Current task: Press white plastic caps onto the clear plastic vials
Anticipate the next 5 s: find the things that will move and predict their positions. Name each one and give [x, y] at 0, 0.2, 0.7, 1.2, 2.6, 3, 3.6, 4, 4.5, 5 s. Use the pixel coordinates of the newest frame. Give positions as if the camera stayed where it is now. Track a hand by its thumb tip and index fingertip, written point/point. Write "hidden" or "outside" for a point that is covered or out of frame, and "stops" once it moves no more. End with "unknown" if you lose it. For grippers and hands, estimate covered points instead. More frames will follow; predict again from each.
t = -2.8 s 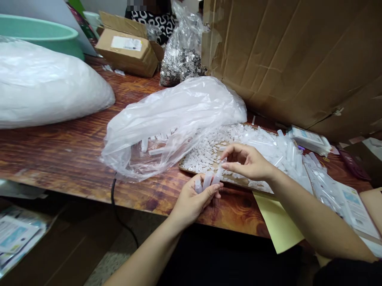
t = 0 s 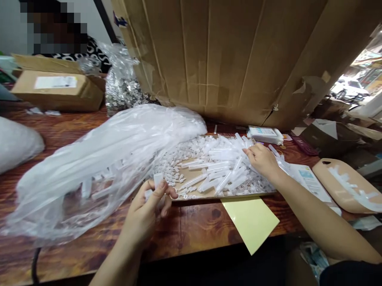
bunch of clear plastic vials: [155, 187] [152, 194] [150, 215] [150, 214] [179, 225] [183, 225] [177, 223] [162, 210] [158, 207] [165, 210]
small white plastic cap: hidden hidden hidden hidden [198, 224] [201, 220] [191, 216] hidden hidden hidden
small white plastic cap: hidden hidden hidden hidden hidden hidden hidden hidden [190, 168] [184, 192]
left hand: [167, 181]/[162, 190] [159, 184]/[164, 188] [148, 203]/[166, 199] [153, 205]/[169, 201] [181, 217]/[183, 226] [189, 224]/[194, 223] [186, 217]/[192, 220] [168, 207]/[174, 204] [163, 206]/[161, 213] [169, 209]/[171, 211]
right hand: [244, 149]/[247, 154] [242, 150]/[246, 151] [188, 153]/[186, 156] [186, 160]/[184, 162] [203, 227]/[199, 230] [206, 225]/[201, 225] [194, 215]/[196, 222] [202, 172]/[206, 174] [187, 175]/[189, 172] [186, 195]/[179, 193]

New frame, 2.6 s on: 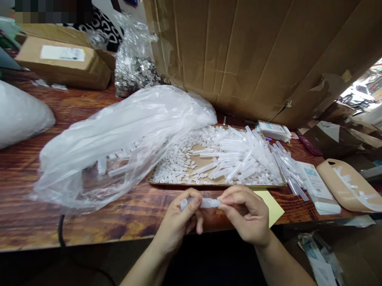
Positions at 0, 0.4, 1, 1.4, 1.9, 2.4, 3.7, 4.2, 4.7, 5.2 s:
bunch of clear plastic vials: [200, 203] [201, 205] [193, 204] [180, 191] [176, 187] [183, 190] [187, 210] [179, 196] [179, 194] [180, 199]
small white plastic cap: [219, 203] [219, 201] [207, 198] hidden hidden hidden hidden hidden hidden hidden
small white plastic cap: hidden hidden hidden hidden [205, 154] [201, 176] hidden hidden hidden hidden
left hand: [203, 197]/[199, 206] [206, 205]/[208, 205] [202, 199]/[205, 202] [187, 188]/[189, 186] [183, 186]/[177, 194] [187, 189]/[186, 193] [183, 214]/[199, 191] [185, 193]/[177, 197] [188, 192]/[177, 198] [191, 199]/[180, 200]
right hand: [223, 207]/[222, 208] [225, 206]/[220, 206] [210, 197]/[211, 204] [212, 160]/[216, 162] [202, 160]/[203, 158] [203, 178]/[196, 176] [195, 192]/[206, 196] [247, 152]/[250, 151] [193, 150]/[191, 151] [194, 152]/[192, 154]

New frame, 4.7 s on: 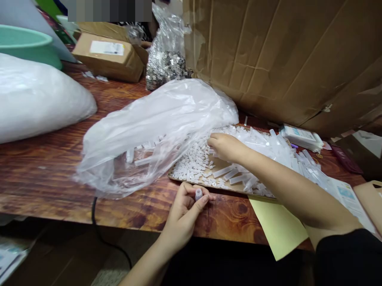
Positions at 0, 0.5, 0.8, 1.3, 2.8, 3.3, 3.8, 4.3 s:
bunch of clear plastic vials: [198, 195] [199, 200] [198, 204] [200, 204] [193, 192] [197, 189] [201, 194] [203, 198]
small white plastic cap: hidden hidden hidden hidden hidden [202, 180] [208, 186] hidden
left hand: [208, 195]/[196, 198] [211, 204]/[199, 200] [210, 206]/[196, 203] [212, 204]/[200, 204] [195, 190]/[199, 190] [197, 191]/[193, 194] [202, 196]/[196, 197] [208, 199]/[201, 201]
right hand: [213, 149]/[211, 150] [213, 151]/[211, 152] [206, 180]/[207, 180] [203, 202]/[201, 207] [214, 148]/[210, 148] [205, 185]/[204, 181] [205, 193]/[208, 191] [208, 189]/[215, 191]

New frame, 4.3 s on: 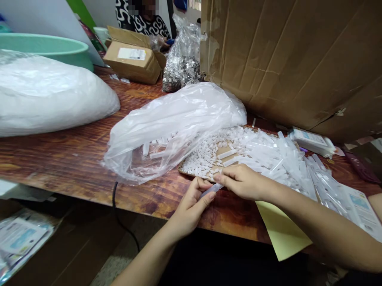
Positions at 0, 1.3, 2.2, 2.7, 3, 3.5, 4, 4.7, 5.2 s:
bunch of clear plastic vials: [211, 191] [245, 201] hidden hidden hidden hidden hidden hidden hidden
clear plastic vial: hidden hidden hidden hidden hidden [149, 162] [218, 186] [214, 194] [210, 190]
small white plastic cap: hidden hidden hidden hidden hidden hidden [231, 181] [216, 194] hidden
left hand: [215, 191]/[209, 193] [237, 204]/[241, 218] [181, 143]/[179, 140] [162, 152]/[166, 144] [161, 154]/[167, 148] [167, 158]/[164, 152] [219, 193]/[220, 186] [218, 195]/[218, 195] [217, 193]/[215, 193]
right hand: [216, 182]/[222, 185] [248, 203]/[252, 208] [273, 154]/[274, 150] [217, 150]/[212, 150] [219, 152]/[213, 151] [218, 148]/[216, 149] [233, 182]/[233, 184] [221, 191]/[226, 197] [216, 181]/[218, 184]

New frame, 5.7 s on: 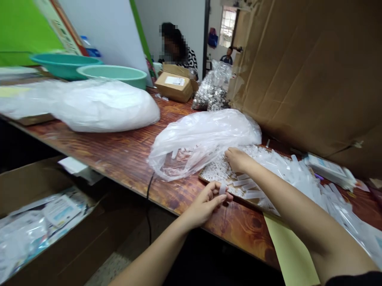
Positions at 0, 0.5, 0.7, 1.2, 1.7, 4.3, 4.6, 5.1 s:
clear plastic vial: [222, 190] [224, 192] [227, 191] [230, 196] [226, 198] hidden hidden hidden
pair of clear plastic vials: hidden hidden hidden hidden hidden hidden [198, 144] [212, 146]
small white plastic cap: hidden [235, 157] [240, 179] [240, 194] hidden hidden hidden hidden
left hand: [228, 195]/[223, 193] [229, 197]/[228, 195] [230, 196]/[232, 191] [230, 199]/[233, 195] [229, 200]/[221, 199] unknown
right hand: [230, 159]/[225, 158] [235, 159]/[234, 157] [243, 181]/[242, 178] [238, 195]/[238, 199] [230, 199]/[231, 198] [246, 157]/[241, 156] [240, 163]/[239, 160] [236, 160]/[239, 157]

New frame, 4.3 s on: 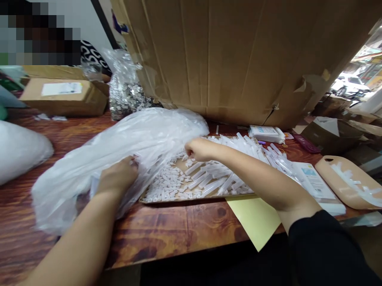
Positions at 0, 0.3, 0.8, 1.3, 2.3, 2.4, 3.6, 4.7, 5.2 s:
pair of clear plastic vials: hidden [132, 165] [133, 165] [163, 195] [191, 214] [191, 214] [196, 214] [193, 215] [196, 212]
right hand: [194, 155]/[190, 157] [193, 163]/[193, 160] [189, 162]/[192, 157] [192, 158]/[191, 160] [194, 204]/[192, 208] [193, 204]/[191, 207] [195, 169]/[191, 170] [203, 212]/[207, 207] [205, 215]/[207, 209]

